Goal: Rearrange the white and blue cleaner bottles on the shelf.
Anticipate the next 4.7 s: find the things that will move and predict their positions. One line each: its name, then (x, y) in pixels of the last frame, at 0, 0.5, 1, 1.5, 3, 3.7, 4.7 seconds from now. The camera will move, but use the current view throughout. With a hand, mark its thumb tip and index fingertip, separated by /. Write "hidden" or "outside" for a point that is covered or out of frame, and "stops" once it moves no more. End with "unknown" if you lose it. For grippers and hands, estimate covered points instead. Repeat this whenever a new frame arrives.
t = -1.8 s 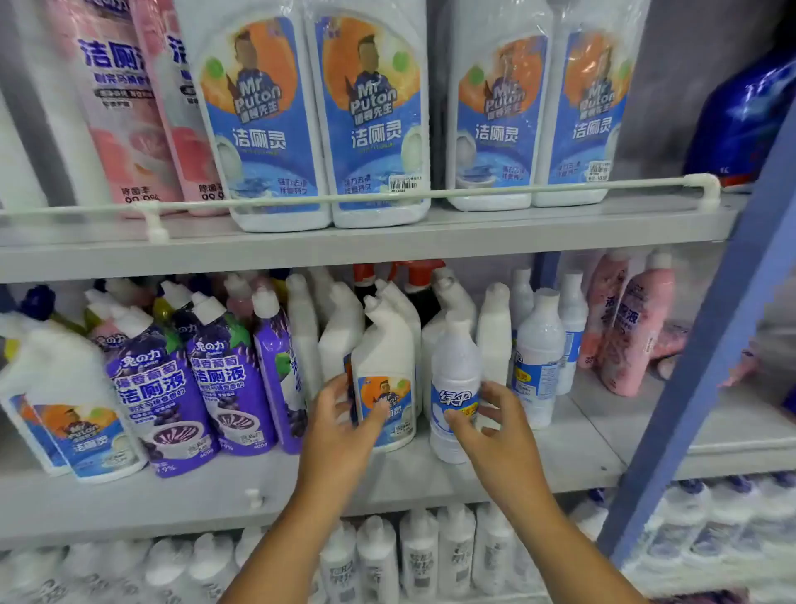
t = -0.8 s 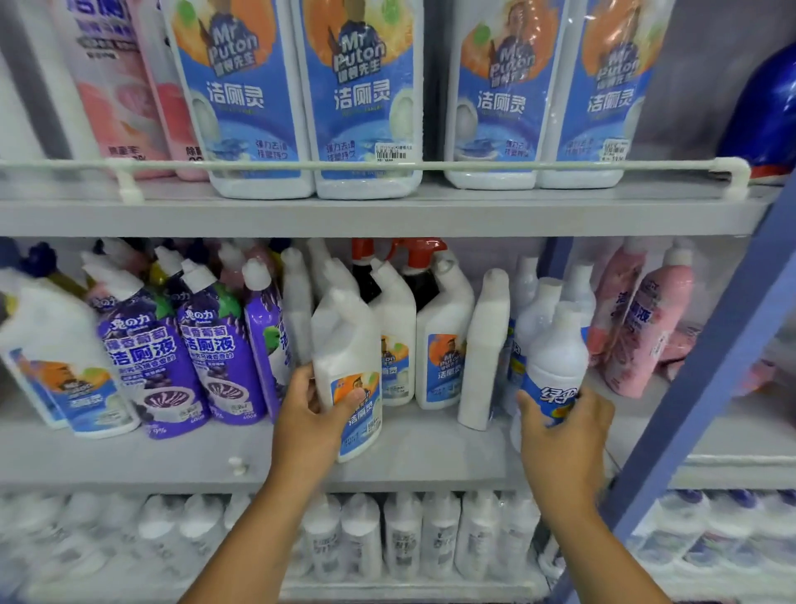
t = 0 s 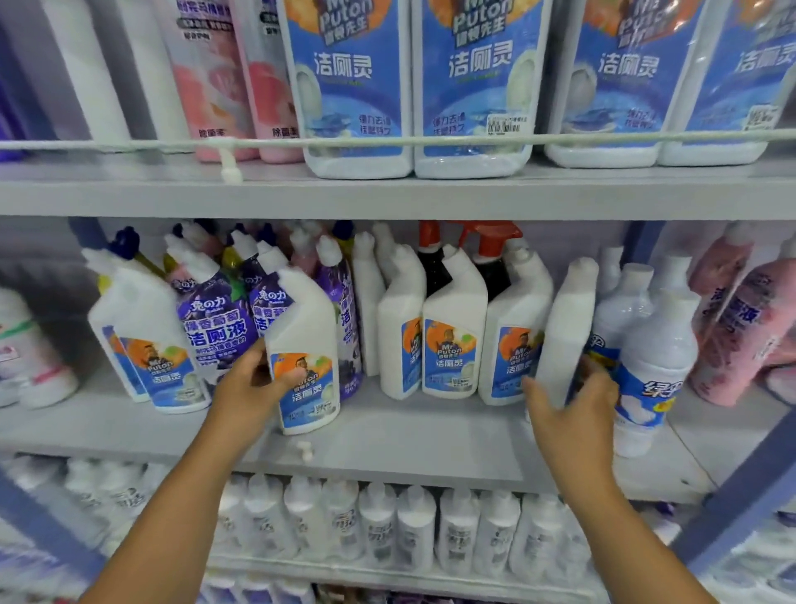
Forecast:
white angled-neck Mr Puton bottle: (303, 355) (293, 354) (293, 354) (293, 354) (228, 363) stops
white angled-neck Mr Puton bottle: (563, 342) (584, 335) (593, 335) stops
white angled-neck Mr Puton bottle: (402, 324) (398, 313) (384, 321) (374, 285) stops
white angled-neck Mr Puton bottle: (453, 326) (453, 326) (453, 326) (451, 327) (291, 352) stops
white angled-neck Mr Puton bottle: (514, 331) (514, 331) (514, 331) (515, 344) (354, 357) (348, 350) (348, 350)
blue spray bottle with red trigger: (430, 262) (430, 262) (430, 262) (430, 262) (430, 262) (430, 262) (448, 317)
blue spray bottle with red trigger: (490, 264) (490, 264) (490, 264) (490, 264) (490, 264) (480, 318) (537, 368)
left hand: (302, 374)/(293, 347) (414, 354)/(387, 319) (390, 339)/(362, 306) (466, 325)/(426, 278) (240, 374)/(217, 357) (449, 329)/(430, 300) (458, 277)/(442, 273)
right hand: (522, 381)/(572, 358) (551, 367)/(586, 358) (530, 290)/(560, 265) (521, 300)/(534, 291) (346, 372)/(363, 343) (475, 286)/(494, 275) (526, 344)/(550, 332)

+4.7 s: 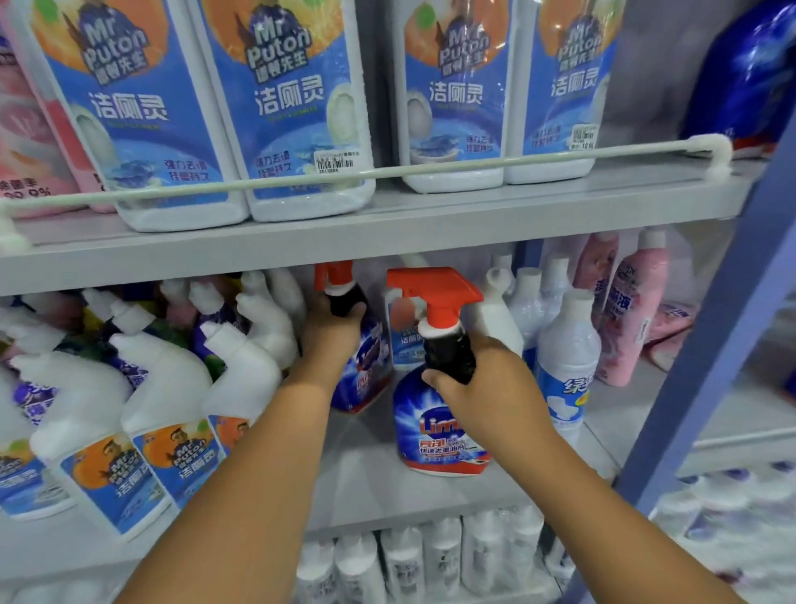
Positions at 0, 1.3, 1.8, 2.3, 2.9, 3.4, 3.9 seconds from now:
blue spray bottle with red trigger: (354, 349) (391, 523) outside outside outside outside outside
blue spray bottle with red trigger: (440, 392) (556, 503) outside outside outside outside outside
left hand: (361, 304)/(346, 301) (416, 497)/(395, 471) outside outside outside outside/(791, 293) outside
right hand: (428, 368)/(450, 351) (544, 488)/(564, 451) outside outside outside outside outside

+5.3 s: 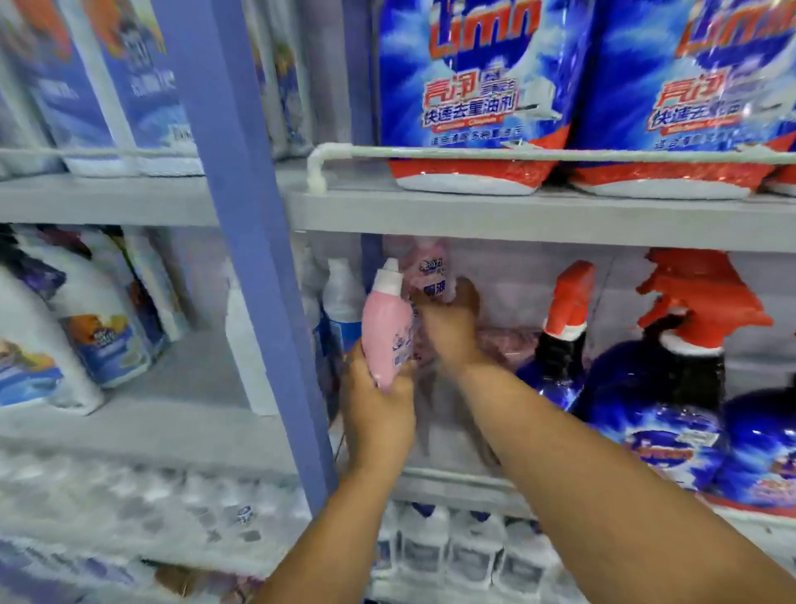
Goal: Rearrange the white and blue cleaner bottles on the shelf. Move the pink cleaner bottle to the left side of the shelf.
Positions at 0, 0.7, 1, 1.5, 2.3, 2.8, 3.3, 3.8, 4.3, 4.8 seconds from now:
blue spray bottle with red trigger: (553, 361) (553, 361) (553, 361) (553, 361) (553, 361) (553, 361) (553, 361) (553, 361) (553, 361) (544, 392)
pink cleaner bottle with white cap: (387, 334) (367, 330) (382, 342) (325, 512) (77, 351) (91, 346) (135, 320) (167, 312) stops
pink cleaner bottle with white cap: (429, 293) (457, 324) (462, 383) (535, 487) (155, 375) (202, 318) (204, 285) stops
pink cleaner bottle with white cap: (513, 385) (513, 385) (513, 385) (513, 385) (513, 385) (513, 385) (513, 385) (513, 385) (513, 385) (483, 378)
left hand: (407, 364)/(378, 340) (396, 354)/(365, 349) (401, 374)/(383, 356) (387, 576)/(328, 489) (96, 374)/(77, 351) (109, 394)/(83, 359) (140, 366)/(125, 338) (161, 366)/(147, 352) (453, 404)/(454, 395) (535, 371)/(533, 383)
right hand: (411, 289)/(442, 286) (414, 312)/(462, 298) (400, 387)/(468, 352) (513, 518)/(542, 450) (92, 390)/(115, 337) (156, 315)/(184, 294) (192, 351)/(202, 338) (157, 461)/(235, 438) (485, 427)/(489, 403) (535, 374)/(561, 346)

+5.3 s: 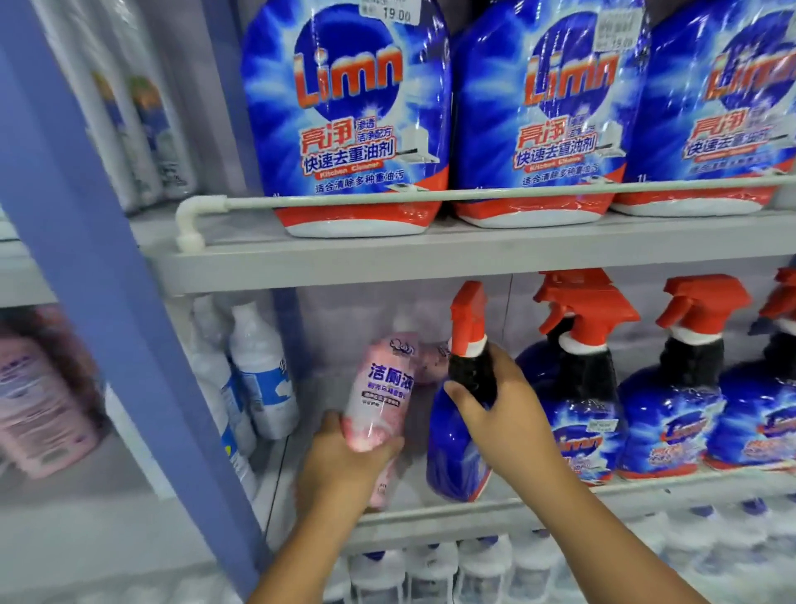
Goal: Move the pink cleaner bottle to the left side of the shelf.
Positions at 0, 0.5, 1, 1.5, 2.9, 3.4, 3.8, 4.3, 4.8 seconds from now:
blue spray bottle with red trigger: (463, 411) (376, 385) (354, 362) stops
pink cleaner bottle with white cap: (379, 405) (323, 403) (335, 400) (336, 399) outside outside outside outside outside
pink cleaner bottle with white cap: (429, 361) (429, 361) (433, 358) (430, 353) outside outside (29, 413) (66, 384) (66, 384)
left hand: (404, 438)/(363, 432) (364, 452)/(320, 419) (369, 452)/(330, 414) (366, 455)/(334, 417) outside outside outside outside outside/(197, 601)
right hand: (449, 384)/(463, 353) (360, 362)/(364, 332) (414, 355)/(424, 361) (422, 344)/(435, 356) outside/(254, 562) (10, 564)/(31, 492) (35, 445)/(86, 397) (33, 451)/(54, 419) (281, 539)/(277, 527)

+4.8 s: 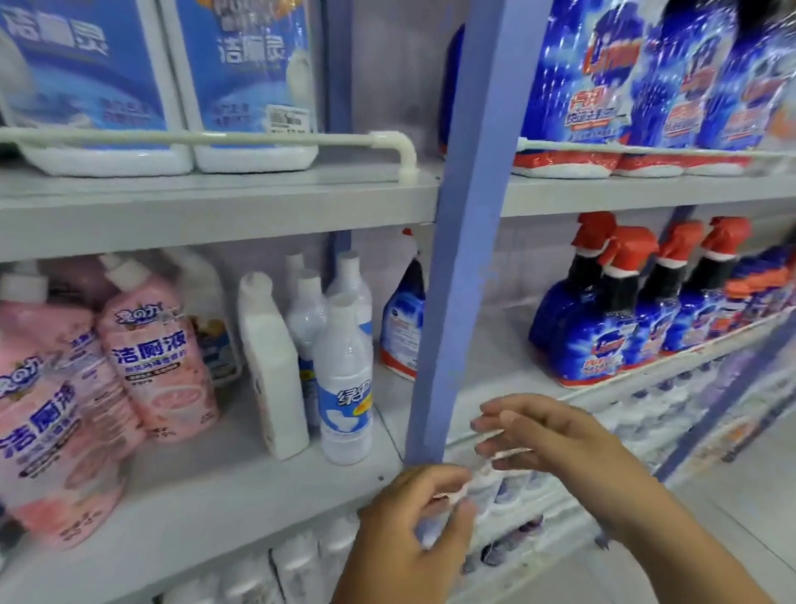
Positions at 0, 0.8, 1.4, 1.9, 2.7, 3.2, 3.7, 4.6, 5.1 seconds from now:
blue spray bottle with red trigger: (404, 318) (418, 315) (469, 344) (470, 345) (494, 340) (494, 340) (494, 340) (471, 349) (487, 343)
blue spray bottle with red trigger: (599, 321) (596, 322) (539, 317) (544, 322) (544, 324) (558, 325) stops
blue spray bottle with red trigger: (566, 293) (566, 293) (566, 293) (566, 293) (582, 313) (597, 318) stops
left hand: (471, 507)/(476, 472) (462, 297)/(405, 292) (476, 363)/(476, 323) (476, 329)/(465, 324) (553, 313)/(524, 295) (565, 311)/(546, 300) (576, 317)/(553, 303) (490, 311)/(453, 308) (507, 311)/(471, 320)
right hand: (506, 421)/(488, 419) (602, 309)/(607, 302) (543, 306)/(541, 288) (568, 292)/(555, 284) (589, 288)/(589, 281) (603, 296)/(607, 291) (611, 298)/(612, 291) (611, 307)/(607, 295) (607, 306)/(611, 298)

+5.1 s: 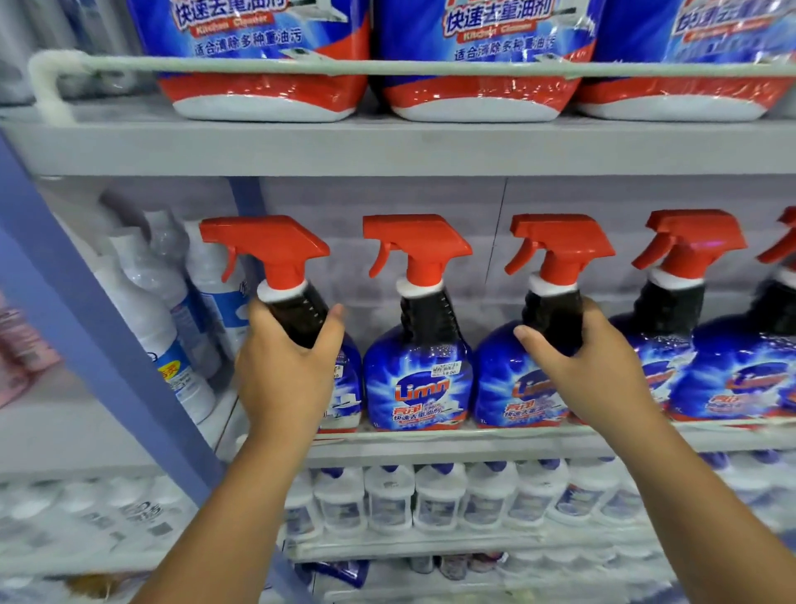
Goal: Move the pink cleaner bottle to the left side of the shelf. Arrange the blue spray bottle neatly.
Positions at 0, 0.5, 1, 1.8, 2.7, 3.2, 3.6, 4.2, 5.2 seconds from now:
blue spray bottle with red trigger: (535, 342) (529, 341) (529, 341) (529, 341) (540, 352) (567, 353) hidden hidden hidden
left hand: (337, 308)/(289, 311) (341, 329)/(297, 339) (349, 336)/(290, 344) (353, 347)/(298, 345) (345, 344)/(277, 320) (275, 461)/(220, 429) outside outside outside
right hand: (519, 328)/(547, 317) outside (778, 323)/(795, 297) (694, 328)/(711, 289) (542, 338)/(552, 302) (412, 440)/(424, 374) (173, 557)/(164, 505) outside outside

